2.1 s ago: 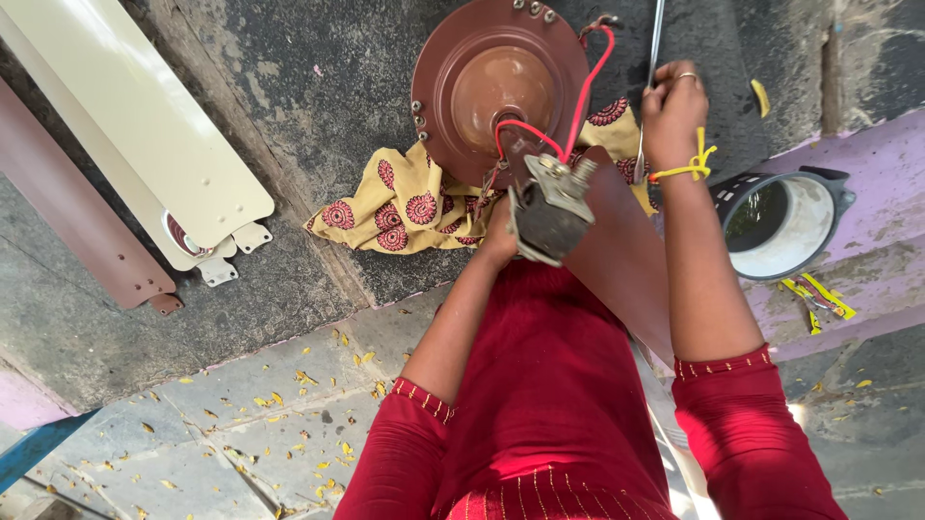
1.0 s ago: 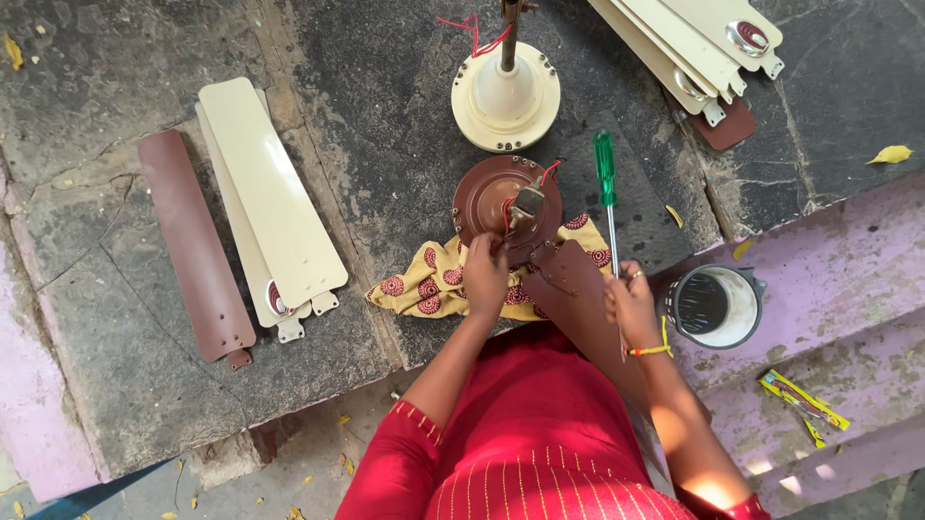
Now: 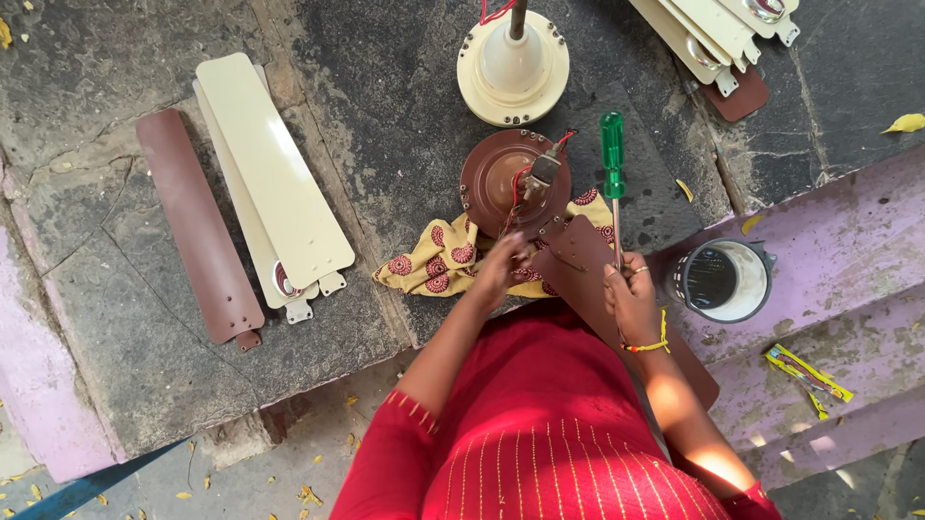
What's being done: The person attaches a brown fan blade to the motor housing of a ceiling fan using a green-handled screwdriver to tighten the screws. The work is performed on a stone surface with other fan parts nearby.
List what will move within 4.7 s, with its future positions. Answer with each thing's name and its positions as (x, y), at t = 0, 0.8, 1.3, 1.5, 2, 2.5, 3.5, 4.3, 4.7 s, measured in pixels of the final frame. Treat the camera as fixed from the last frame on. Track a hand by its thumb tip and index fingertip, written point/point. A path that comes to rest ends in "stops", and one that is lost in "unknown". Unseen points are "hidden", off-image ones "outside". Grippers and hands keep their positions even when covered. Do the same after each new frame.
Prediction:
green-handled screwdriver: (614, 202) (660, 234) (652, 257) (660, 252) (665, 249) (662, 240) (638, 239) stops
left hand: (518, 236)/(518, 249) (598, 267)/(594, 230) (528, 250)/(547, 233) (518, 232)/(540, 207) (434, 182)/(432, 177) (521, 226)/(518, 220) (546, 222)/(551, 203) stops
right hand: (607, 268)/(612, 266) (602, 252)/(604, 247) (631, 259)/(625, 261) (639, 253)/(630, 255) (642, 244)/(636, 242) (638, 234)/(640, 228) (620, 233)/(613, 229) stops

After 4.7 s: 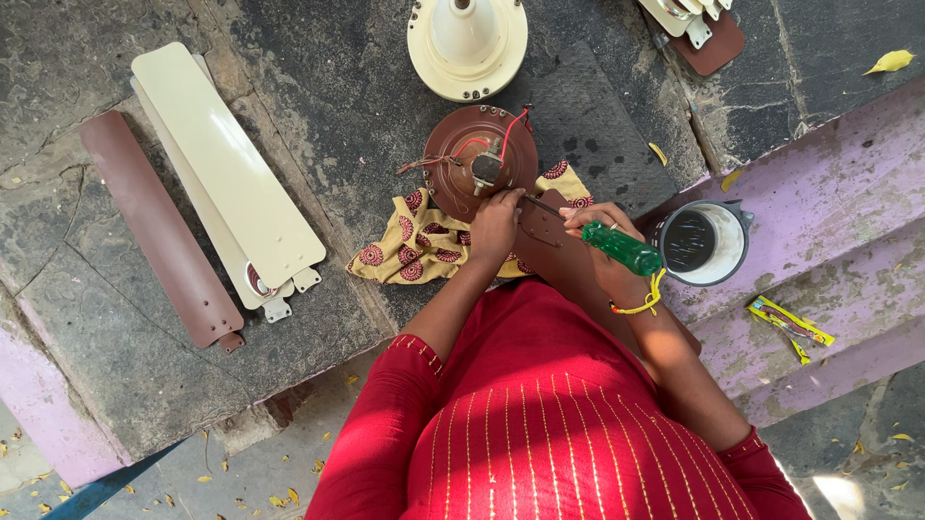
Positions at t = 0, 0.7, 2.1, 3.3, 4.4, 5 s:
green-handled screwdriver: (596, 234) (565, 228) (588, 207) (639, 258) (611, 276) (627, 252)
left hand: (518, 210)/(522, 189) (556, 224)/(571, 170) (606, 205)/(604, 194) (506, 246)/(525, 220) stops
right hand: (583, 227)/(569, 225) (541, 221)/(547, 210) (563, 194)/(572, 190) (588, 237)/(592, 234) (569, 248)/(572, 247) (573, 235)/(577, 234)

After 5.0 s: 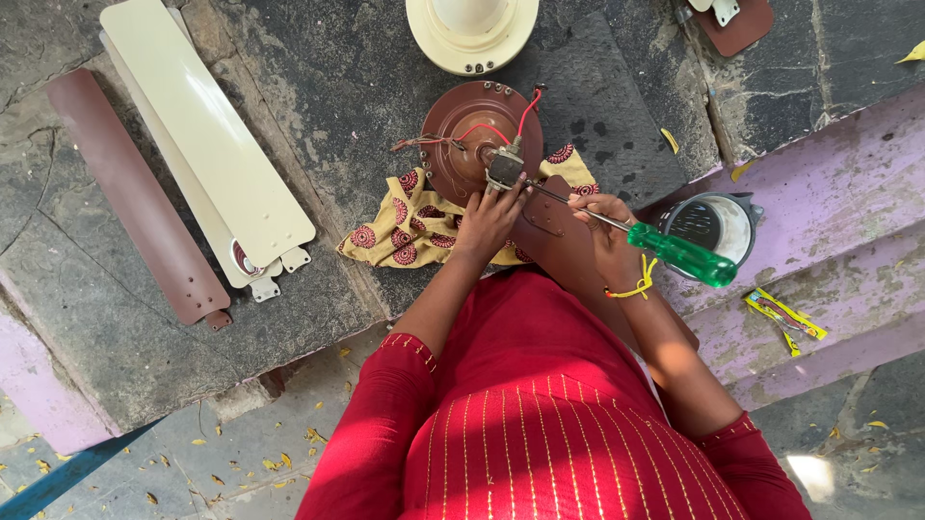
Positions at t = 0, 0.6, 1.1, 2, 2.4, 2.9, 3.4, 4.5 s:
green-handled screwdriver: (636, 234) (642, 232) (615, 256) (703, 272) (688, 221) (648, 178) (623, 246) (604, 264)
left hand: (506, 213)/(525, 186) (501, 216)/(525, 187) (502, 216)/(520, 191) (519, 196)/(528, 190) (519, 192)/(518, 190) (499, 225)/(502, 214) (505, 235)/(513, 211) (487, 244)/(512, 217)
right hand: (580, 212)/(584, 212) (584, 212)/(586, 209) (568, 221)/(569, 221) (639, 231)/(652, 236) (632, 211)/(645, 213) (614, 215)/(618, 211) (565, 237)/(573, 235) (555, 243)/(558, 240)

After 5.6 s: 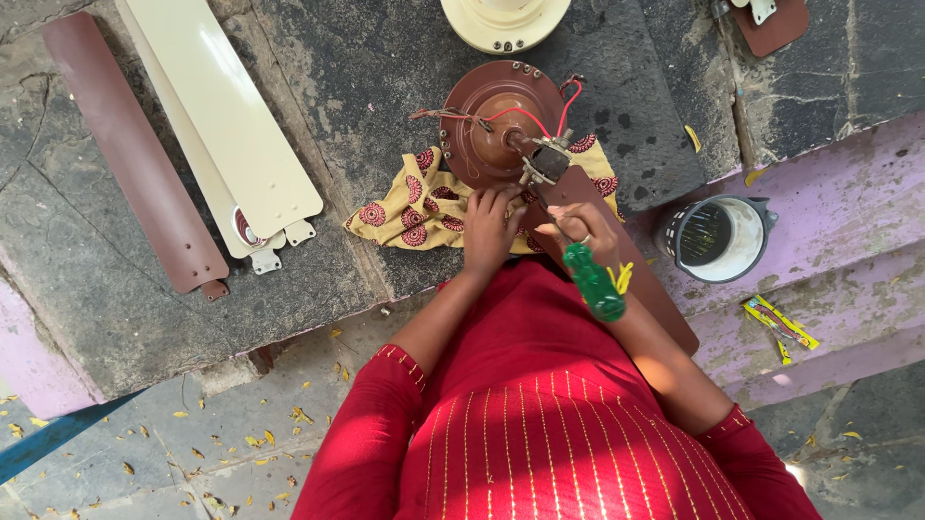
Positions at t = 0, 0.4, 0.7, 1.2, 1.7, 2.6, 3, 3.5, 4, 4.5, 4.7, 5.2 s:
green-handled screwdriver: (578, 257) (551, 256) (584, 234) (584, 207) (575, 211) (596, 200) (589, 194) (603, 183) (605, 191) (604, 208) (608, 208) (612, 222)
left hand: (526, 212)/(520, 189) (552, 220)/(556, 203) (555, 206)/(562, 194) (505, 177)/(509, 165) (530, 204)/(532, 185) (550, 191)/(554, 176) (543, 188)/(552, 171) (548, 189)/(553, 173) (551, 189)/(553, 172) (550, 191)/(553, 177) stops
right hand: (541, 227)/(556, 222) (526, 237)/(539, 226) (557, 226)/(548, 219) (559, 201)/(554, 196) (534, 208)/(537, 201) (567, 193)/(569, 188) (581, 187)/(564, 187) (597, 191)/(570, 183) (576, 197)/(566, 191) (587, 202)/(568, 205) (575, 206)/(573, 205) (590, 204)/(579, 212)

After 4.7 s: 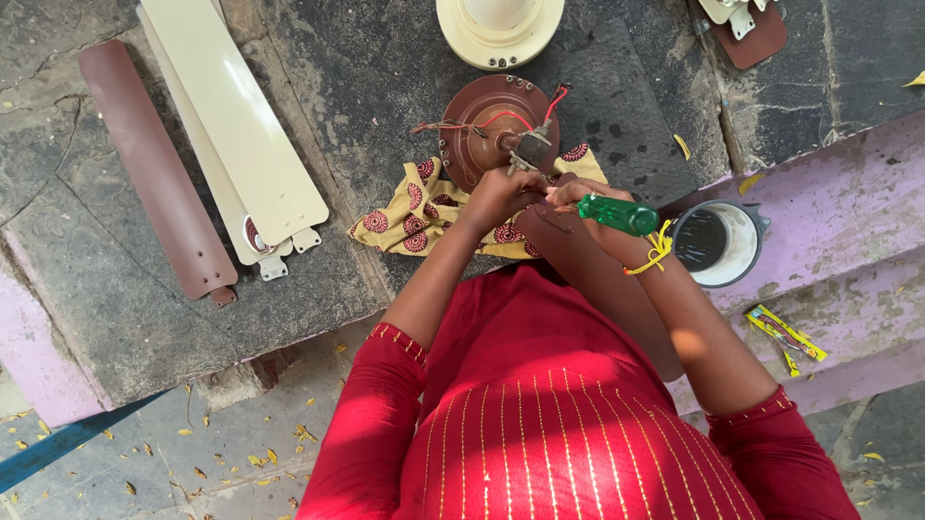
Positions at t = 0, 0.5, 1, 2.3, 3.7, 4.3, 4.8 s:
green-handled screwdriver: (593, 207) (598, 221) (575, 210) (580, 202) (579, 191) (584, 198) (667, 203)
left hand: (542, 198)/(544, 185) (540, 201)/(544, 189) (537, 198)/(544, 186) (536, 195)/(542, 182) (534, 191)/(534, 180) (531, 189)/(539, 181) (500, 202)/(520, 187)
right hand: (563, 207)/(561, 205) (577, 206)/(567, 213) (554, 202)/(554, 200) (560, 199)/(550, 191) (556, 196)/(544, 184) (556, 197)/(552, 188) (618, 189)/(618, 183)

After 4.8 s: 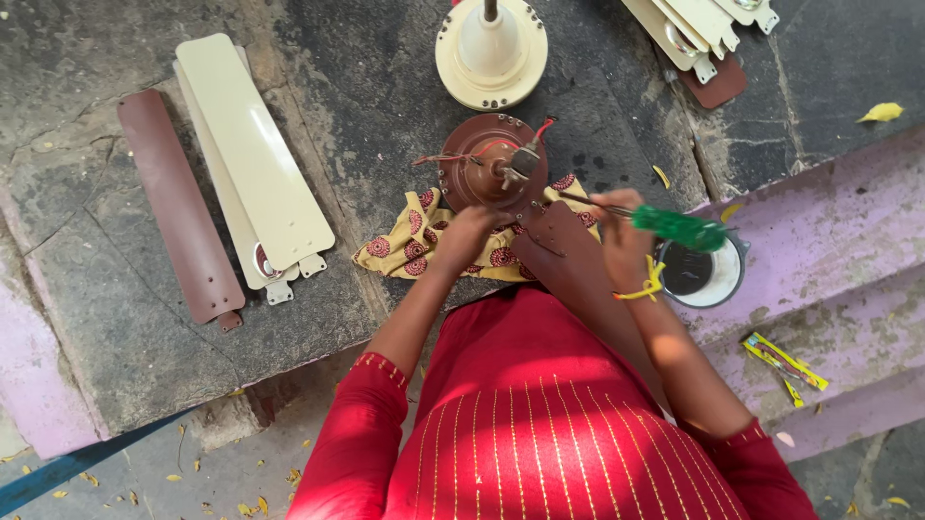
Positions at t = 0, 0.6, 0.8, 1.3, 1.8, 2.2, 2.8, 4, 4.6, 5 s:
green-handled screwdriver: (642, 217) (690, 232) (695, 217) (605, 242) (669, 149) (656, 83) (638, 152) (356, 299) (374, 311) (382, 316)
brown fan motor housing with downrod: (493, 166) (493, 166) (507, 165) (511, 155) (523, 171) (529, 170) (516, 184) (419, 232) stops
brown fan blade: (596, 292) (596, 292) (596, 292) (609, 294) (731, 222) (724, 109) (659, 127) stops
brown fan blade: (181, 207) (181, 207) (181, 207) (181, 207) (181, 207) (181, 207) (181, 207) (181, 207) (200, 245) (226, 219)
left hand: (492, 227)/(510, 212) (512, 222)/(495, 202) (530, 209)/(499, 142) (527, 148)/(515, 144) (495, 149)/(484, 161) (526, 182)/(516, 167) (522, 195)/(512, 151) (226, 374)/(213, 383) (213, 341)/(198, 351) (209, 344)/(204, 348)
right hand: (597, 206)/(597, 201) (635, 243)/(637, 241) (667, 256)/(663, 261) (602, 272)/(622, 270) (670, 185)/(694, 187) (653, 102)/(671, 86) (639, 180)/(648, 191) (357, 319)/(361, 321) (364, 327)/(369, 325) (374, 327)/(380, 330)

